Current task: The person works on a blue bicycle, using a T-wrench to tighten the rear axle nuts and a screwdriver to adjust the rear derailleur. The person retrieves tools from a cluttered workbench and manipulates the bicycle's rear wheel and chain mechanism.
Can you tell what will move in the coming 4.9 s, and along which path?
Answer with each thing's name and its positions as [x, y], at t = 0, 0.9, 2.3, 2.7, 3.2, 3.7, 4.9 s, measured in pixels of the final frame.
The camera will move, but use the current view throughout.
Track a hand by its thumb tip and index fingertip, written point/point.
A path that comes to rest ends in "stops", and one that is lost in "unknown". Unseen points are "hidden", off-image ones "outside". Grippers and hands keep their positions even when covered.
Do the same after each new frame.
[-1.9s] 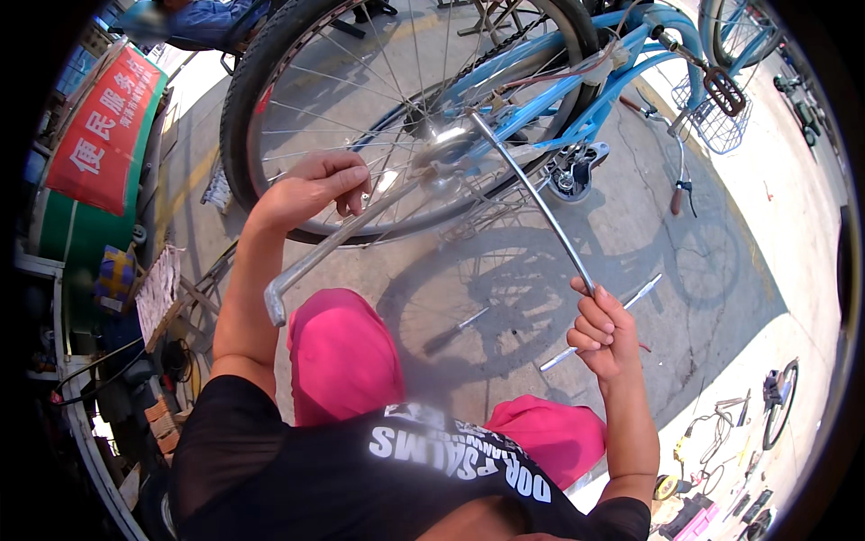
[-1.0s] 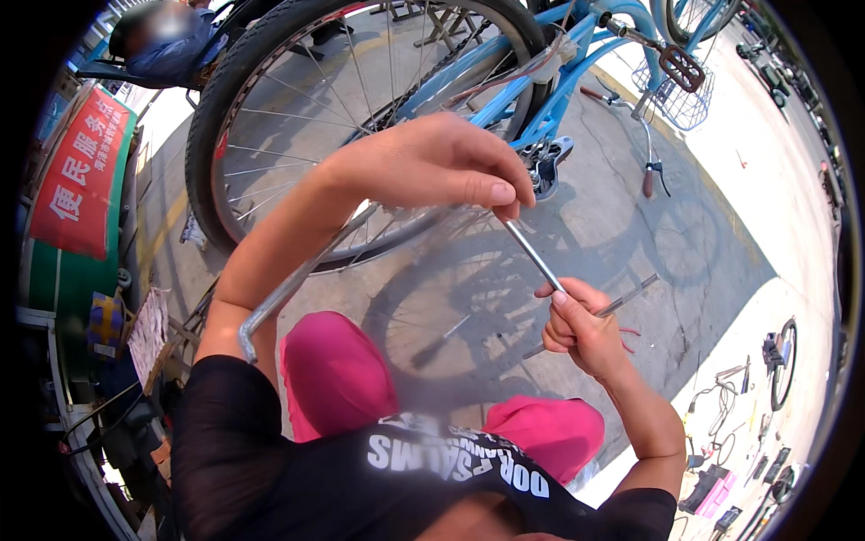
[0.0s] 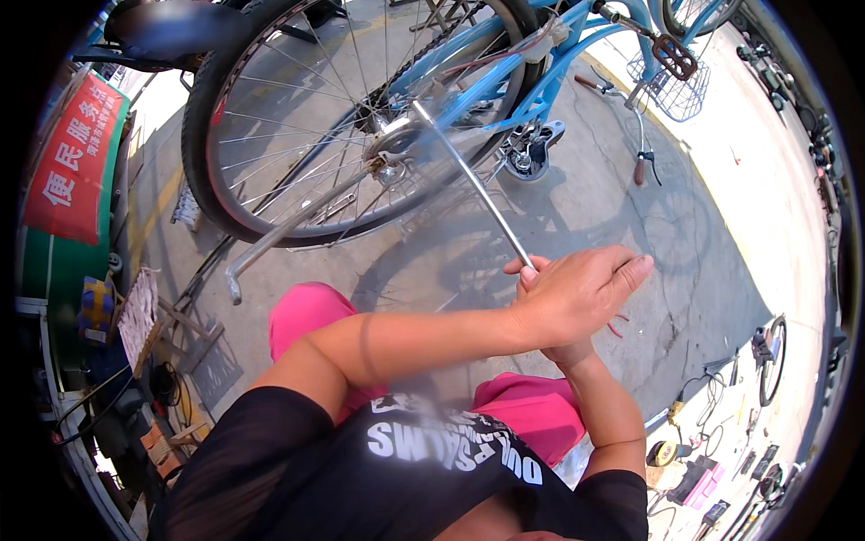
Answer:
chrome T-handle socket wrench: [500, 220] [507, 208] [499, 212] [499, 208] [497, 214] [490, 214] [464, 208]
left hand: [643, 273]/[627, 273] [540, 223]/[553, 261] [527, 211]/[531, 239] [523, 210]/[521, 239] [515, 202]/[515, 229] [506, 192]/[506, 222] [397, 100]/[404, 84]
right hand: [530, 272]/[520, 261] [607, 273]/[617, 232] [605, 346]/[589, 329] [556, 335]/[539, 309] [526, 378]/[522, 366] [594, 263]/[588, 261] [485, 268]/[495, 271]

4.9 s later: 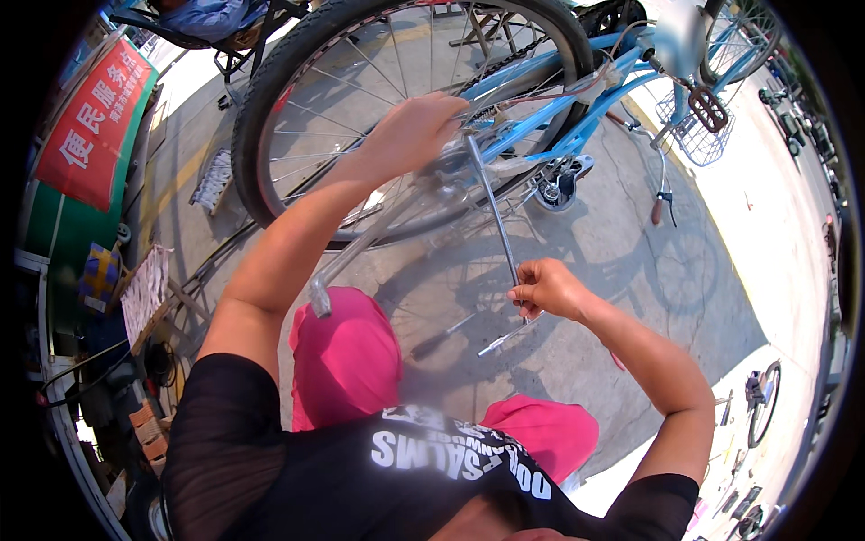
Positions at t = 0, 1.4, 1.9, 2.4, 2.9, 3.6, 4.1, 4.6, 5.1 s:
chrome T-handle socket wrench: [501, 233] [534, 301] [538, 319] [552, 339] stops
left hand: [457, 121]/[464, 106] [471, 132]/[466, 125] [469, 131]/[465, 113] [458, 132]/[463, 123] [448, 133]/[449, 129] [452, 134]/[450, 134] [454, 124]/[449, 124] [455, 131]/[453, 130] [449, 108]/[446, 109]
right hand: [514, 292]/[523, 296] [542, 309]/[543, 310] [549, 344]/[555, 343] [529, 235]/[527, 230] [489, 140]/[480, 119] [504, 135]/[493, 122] [498, 126]/[493, 124] [500, 134]/[493, 124] [481, 125]/[478, 124]

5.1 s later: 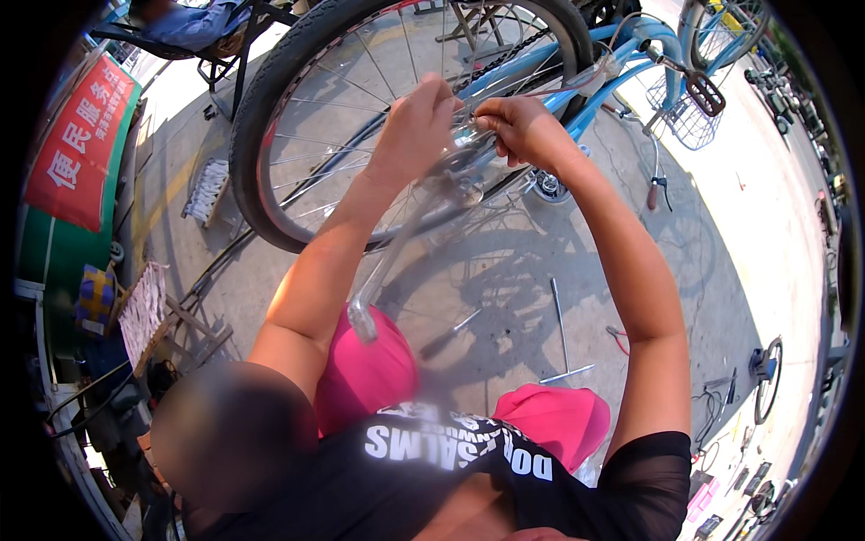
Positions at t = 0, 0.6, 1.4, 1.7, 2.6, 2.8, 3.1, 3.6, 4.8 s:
left hand: [451, 104]/[447, 105] [474, 131]/[468, 115] [476, 132]/[463, 122] [481, 125]/[470, 115] [467, 120]/[465, 116] [463, 123]/[462, 123] [464, 113]/[457, 115] [464, 127]/[459, 143] [473, 131]/[473, 136]
right hand: [483, 120]/[479, 119] [483, 125]/[480, 124] [527, 119]/[529, 106] [516, 111]/[508, 105] [508, 92]/[500, 102] [515, 103]/[503, 122] [473, 121]/[465, 144] [473, 123]/[469, 135] [490, 127]/[479, 130]

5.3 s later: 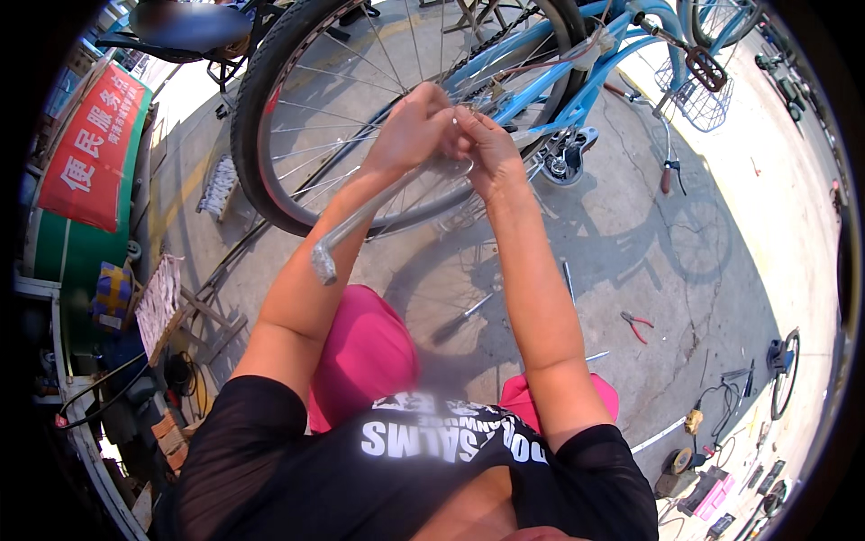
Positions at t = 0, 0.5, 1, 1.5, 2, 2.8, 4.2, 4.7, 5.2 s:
left hand: [450, 113]/[451, 106] [439, 119]/[450, 116] [466, 101]/[456, 81] [466, 112]/[457, 105] [454, 98]/[441, 100] [448, 92]/[438, 101] [434, 276]/[430, 273] [433, 268]/[433, 263] [452, 272]/[447, 271]
right hand: [459, 110]/[454, 113] [476, 107]/[466, 117] [472, 118]/[465, 127] [486, 135]/[479, 137] [476, 97]/[463, 104] [451, 107]/[441, 115] [459, 319]/[459, 318] [475, 326]/[476, 323] [466, 284]/[468, 284]

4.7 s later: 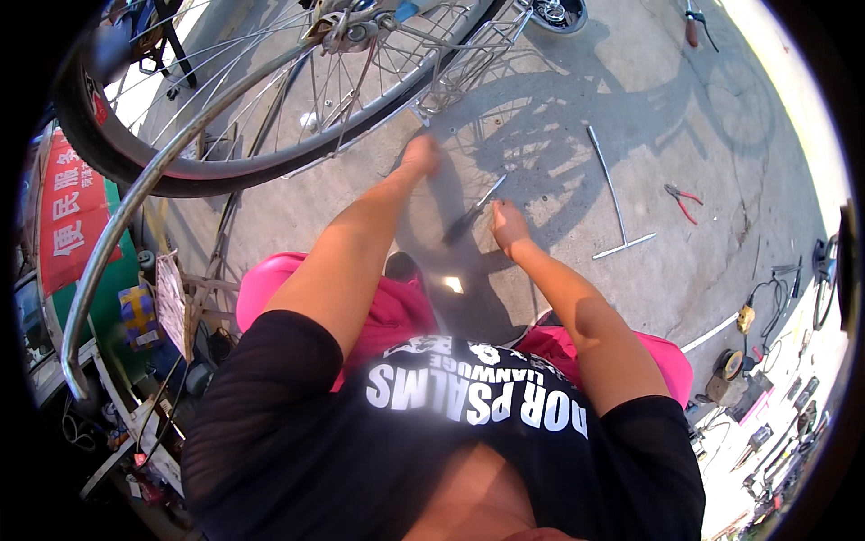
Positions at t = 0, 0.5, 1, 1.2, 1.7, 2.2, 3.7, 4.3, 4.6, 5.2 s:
left hand: [434, 158]/[433, 152] [454, 158]/[449, 158] [452, 161]/[448, 160] [446, 138]/[443, 134] [442, 134]/[439, 126] [443, 141]/[435, 121] [359, 53]/[374, 27] [360, 53]/[373, 37] [360, 63]/[376, 40] outside
right hand: [496, 216]/[496, 212] [474, 169]/[477, 168] [460, 158]/[458, 156] [478, 157]/[477, 158] [485, 168]/[485, 169] [484, 168]/[484, 167] unknown

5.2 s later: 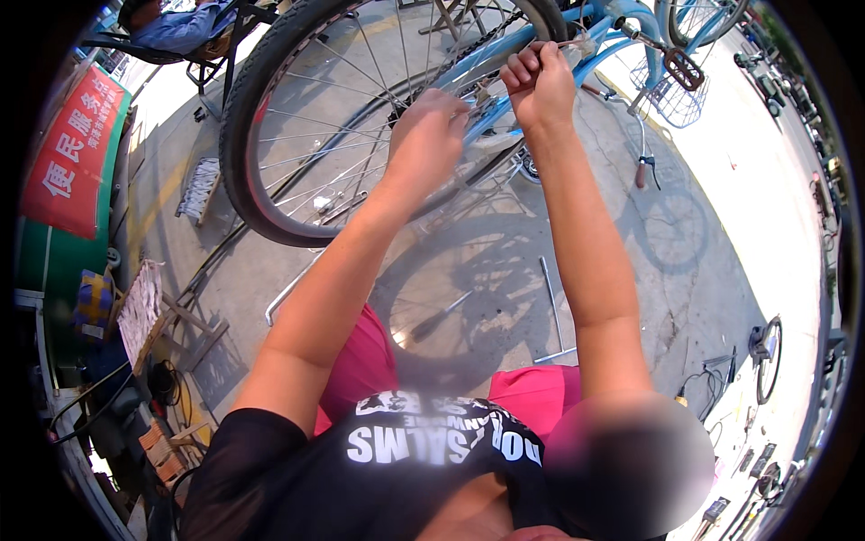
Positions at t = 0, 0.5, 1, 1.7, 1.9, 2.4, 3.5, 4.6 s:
black-handled screwdriver: [438, 318] [438, 318] [438, 318] [438, 318] [438, 318] [438, 318] [534, 243] [539, 165]
reddish-brown brake cable: [549, 46] [568, 58] [574, 63] [559, 37] [601, 38] [567, 120] [535, 86] [535, 86]
left hand: [461, 117]/[463, 108] [455, 95]/[453, 86] [457, 98]/[453, 89] [456, 100]/[448, 99] [459, 104]/[449, 103] [515, 142]/[506, 134] [540, 253]/[538, 250] [478, 100]/[477, 94]
right hand: [548, 42]/[534, 51] [543, 48]/[530, 54] [539, 51]/[525, 57] [535, 30]/[524, 39] outside [548, 130]/[545, 131] [555, 269]/[539, 275] [556, 201]/[548, 190]

